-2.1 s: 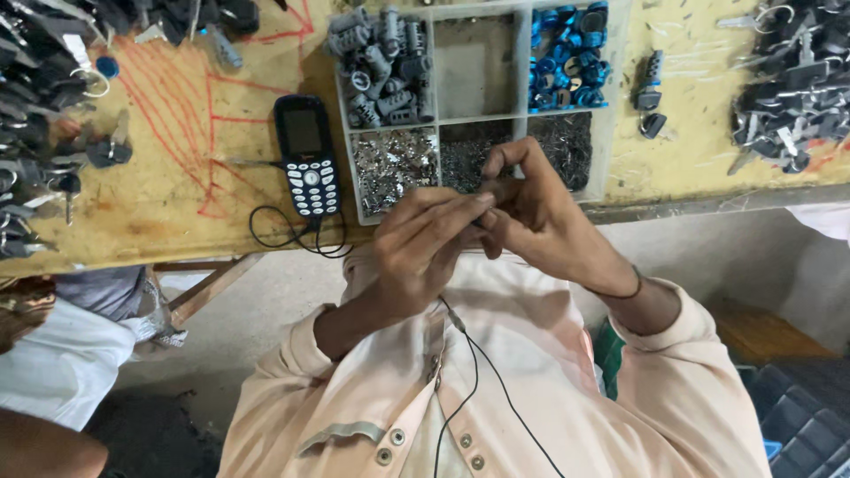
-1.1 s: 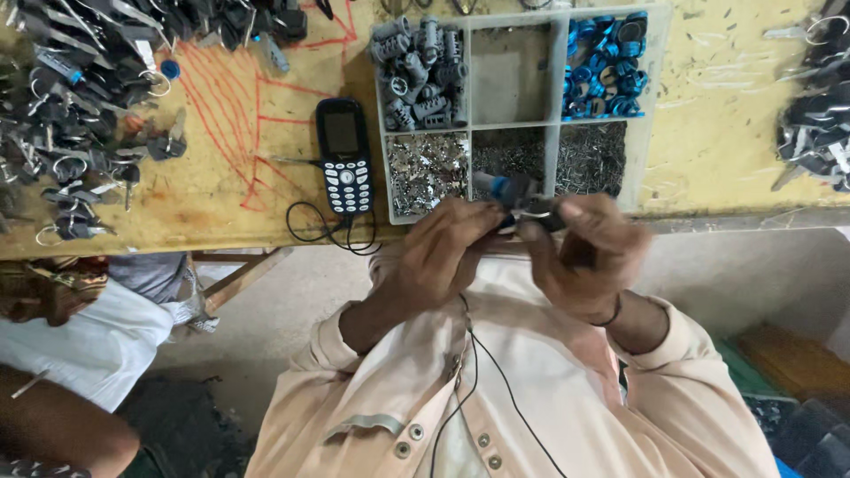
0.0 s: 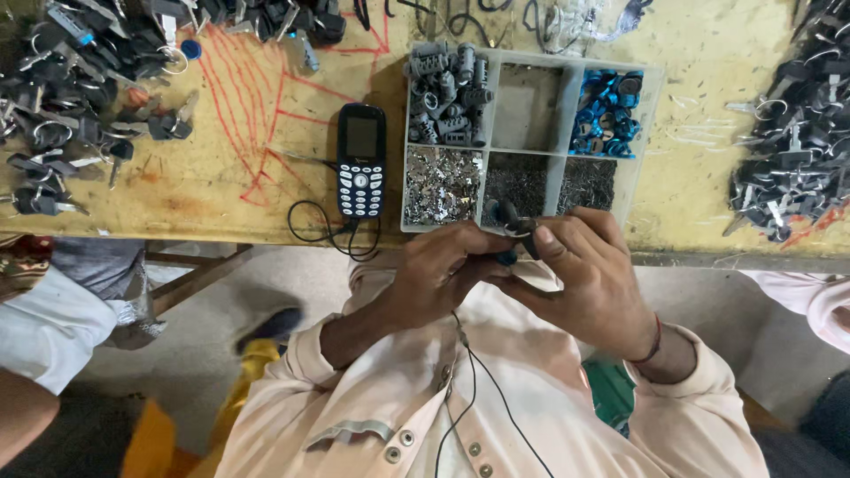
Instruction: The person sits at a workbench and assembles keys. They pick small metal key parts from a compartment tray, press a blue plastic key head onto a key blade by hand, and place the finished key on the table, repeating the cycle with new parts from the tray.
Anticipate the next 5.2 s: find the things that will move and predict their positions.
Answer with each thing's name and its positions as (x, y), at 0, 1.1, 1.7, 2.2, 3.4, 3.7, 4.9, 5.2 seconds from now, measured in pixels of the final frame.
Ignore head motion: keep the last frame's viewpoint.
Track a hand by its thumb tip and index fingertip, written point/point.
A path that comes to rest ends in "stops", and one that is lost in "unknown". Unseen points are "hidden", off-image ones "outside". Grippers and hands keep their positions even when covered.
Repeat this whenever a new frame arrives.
black keys on a ring with a blue-capped lock cylinder: (521, 227) (538, 231) (661, 7) hidden hidden hidden hidden hidden
left hand: (500, 265)/(500, 245) (496, 261)/(505, 239) (460, 237)/(454, 233) (433, 203)/(426, 199) (496, 207)/(499, 196) (501, 215)/(507, 197) (495, 219)/(496, 210) (498, 221)/(498, 216)
right hand: (497, 273)/(530, 237) (566, 240)/(574, 232) (568, 167)/(633, 93) (500, 206)/(511, 195) (539, 199)/(521, 201) (527, 203)/(505, 201) (519, 220)/(518, 188) (520, 217)/(522, 193)

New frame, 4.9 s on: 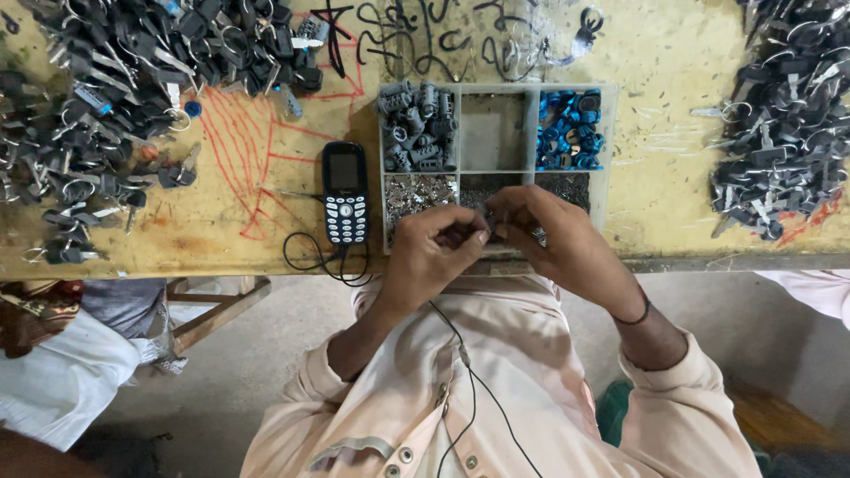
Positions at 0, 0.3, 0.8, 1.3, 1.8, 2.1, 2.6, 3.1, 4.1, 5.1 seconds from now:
grey lock cylinder: (486, 226) (487, 233) (488, 233) (490, 233) (504, 242) (552, 237) (567, 244) (548, 236) (500, 225) (499, 237)
left hand: (483, 238)/(483, 230) (487, 241)/(487, 235) (488, 246)/(486, 238) (487, 237)/(491, 230) (493, 246)/(498, 234) (540, 242)/(541, 229) (562, 241)/(568, 235) (541, 245)/(548, 241) (486, 227)/(495, 222) (487, 244)/(483, 242)
right hand: (506, 238)/(502, 208) (506, 235)/(506, 212) (566, 218)/(576, 208) (505, 236)/(514, 222) (515, 247)/(508, 244) (562, 242)/(559, 242) (593, 248)/(581, 233) (551, 248)/(559, 239) (490, 149)/(496, 134) (514, 233)/(498, 215)

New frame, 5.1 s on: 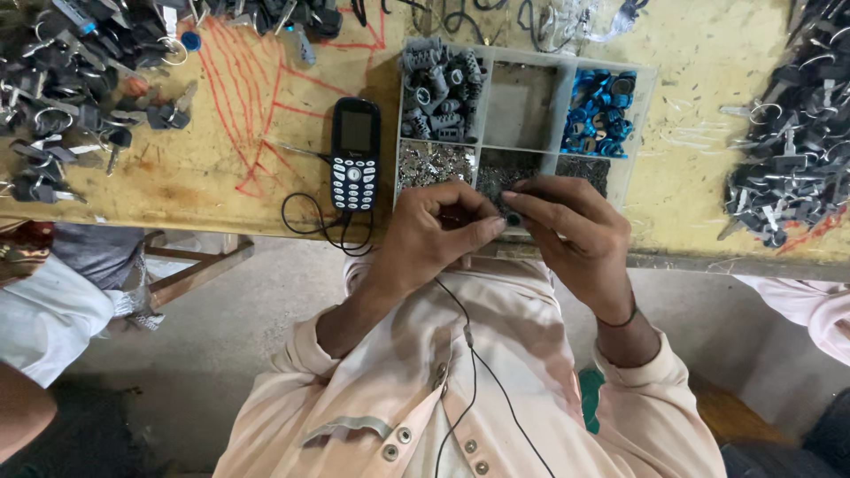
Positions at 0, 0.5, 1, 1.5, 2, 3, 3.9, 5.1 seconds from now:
grey lock cylinder: (510, 219) (507, 230) (502, 217) (512, 226) (513, 229) (489, 215) (506, 219) (512, 232)
blue lock cap: hidden hidden hidden hidden (520, 229) (497, 217) (512, 223) (518, 234)
pair of black keys on a ring: hidden hidden hidden hidden hidden hidden (544, 218) (545, 239)
left hand: (497, 225)/(492, 223) (497, 231)/(489, 232) (498, 226)/(501, 206) (500, 233)/(503, 225) (492, 252)/(504, 234) (489, 223)/(502, 201) (490, 233)/(515, 206) (495, 244)/(513, 214)
right hand: (525, 216)/(513, 196) (528, 234)/(519, 210) (541, 198)/(548, 175) (597, 117)/(607, 116) (533, 232)/(529, 223) (818, 106)/(821, 88) (554, 222)/(549, 200) (549, 246)/(539, 195)

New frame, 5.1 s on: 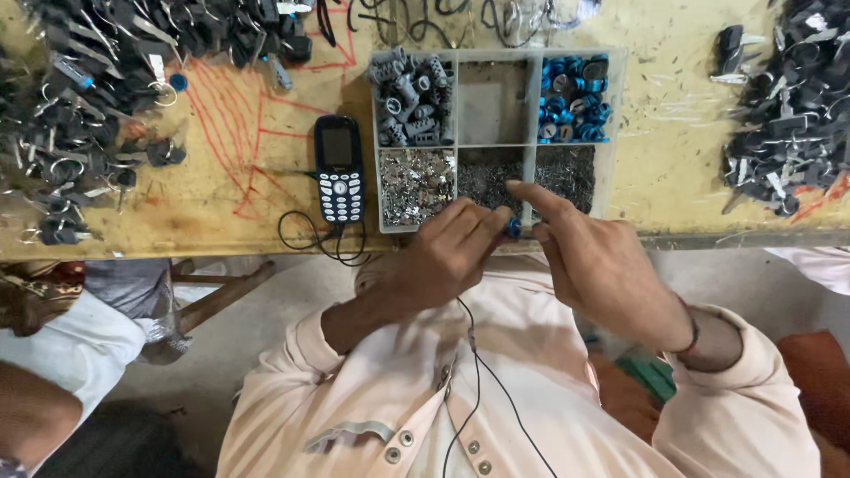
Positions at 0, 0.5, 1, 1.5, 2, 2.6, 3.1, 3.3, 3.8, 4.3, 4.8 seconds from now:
grey lock cylinder: (506, 227) (515, 229) (634, 128) stops
blue lock cap: (513, 228) (523, 229) (640, 139) stops
pair of black keys on a ring: (535, 231) (536, 241) (649, 164) stops
grey lock cylinder: hidden hidden hidden hidden (503, 209) (493, 213) (497, 222) (497, 243) (503, 236) (510, 230) (509, 228)
left hand: (491, 241)/(503, 210) (508, 247)/(514, 207) (435, 200)/(422, 198) (434, 208)/(425, 205) (486, 218)/(491, 198) (484, 218)/(485, 203) (489, 223)/(495, 214) (486, 248)/(492, 245) (483, 224)/(482, 221) (500, 226)/(503, 216) (498, 229)/(501, 221)
right hand: (542, 238)/(524, 188) (534, 259)/(525, 177) (533, 196)/(529, 178) (503, 201)/(503, 189) (518, 211)/(515, 208) (503, 212)/(506, 202) (505, 226)/(520, 206) (506, 246)/(501, 214) (560, 203)/(568, 192) (522, 235)/(530, 226) (514, 234)/(519, 226)

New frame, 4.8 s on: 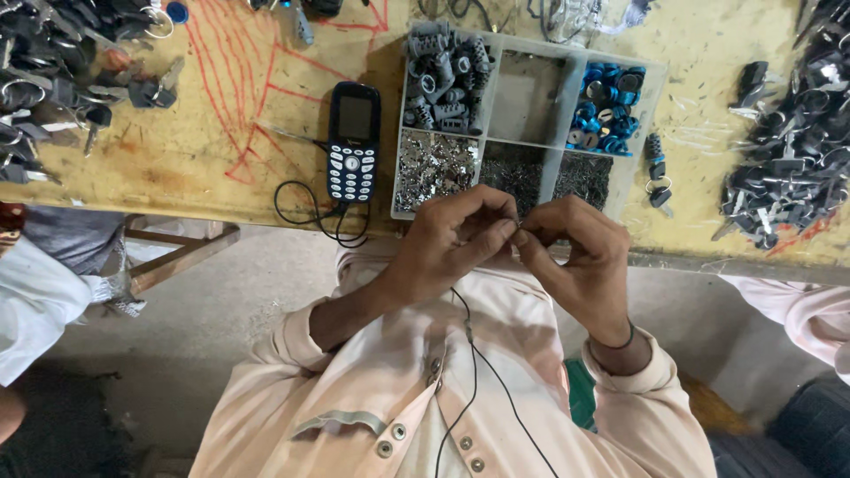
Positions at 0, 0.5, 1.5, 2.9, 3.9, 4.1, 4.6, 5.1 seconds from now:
pair of black keys on a ring: (659, 185) (659, 185) (659, 185) hidden (653, 195) (660, 183) (541, 230) (513, 243)
grey lock cylinder: (517, 228) (490, 226) (494, 219) (509, 233) (504, 232) (508, 235) (491, 240) (495, 241)
blue lock cap: hidden hidden hidden (628, 109) (514, 233) (519, 236) (500, 240) (514, 247)
left hand: (506, 228)/(509, 220) (487, 226)/(491, 224) (489, 223)/(479, 224) (501, 243)/(505, 228) (501, 237)/(517, 216) (504, 240)/(523, 217) (483, 244)/(500, 219) (495, 251)/(494, 234)
right hand: (519, 236)/(526, 228) (519, 165)/(522, 150) (527, 219)/(509, 204) (619, 115)/(620, 115) (659, 212)/(685, 205) (651, 207)/(673, 192) (519, 237)/(563, 241) (485, 279)/(499, 221)

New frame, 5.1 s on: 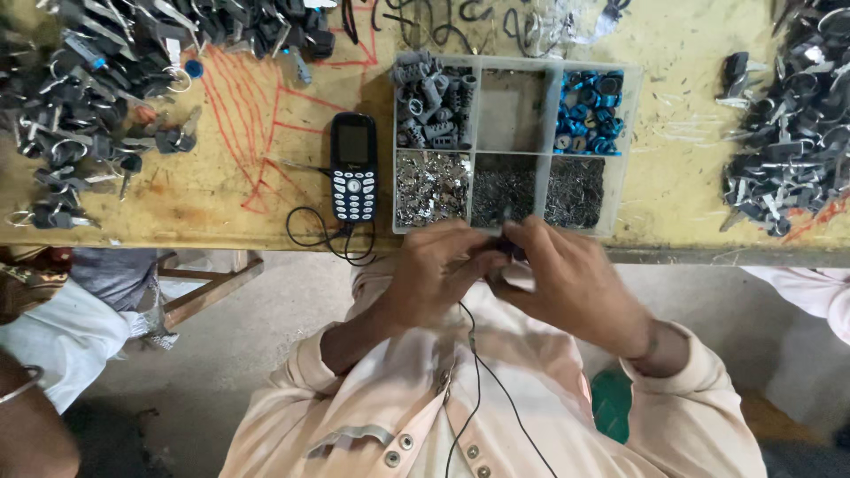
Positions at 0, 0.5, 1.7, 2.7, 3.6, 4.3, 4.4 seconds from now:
grey lock cylinder: hidden hidden (511, 209) (496, 231) (497, 235) (515, 244) (515, 243)
left hand: (497, 259)/(496, 243) (421, 208)/(426, 194) (495, 218)/(504, 203) (493, 233)/(491, 226) (496, 237)/(493, 229) (505, 242)/(504, 230) (507, 242)/(506, 232)
right hand: (490, 287)/(497, 229) (489, 202)/(494, 183) (520, 217)/(512, 214) (533, 221)/(538, 208) (588, 206)/(594, 196) (520, 245)/(531, 233) (520, 245)/(530, 232)

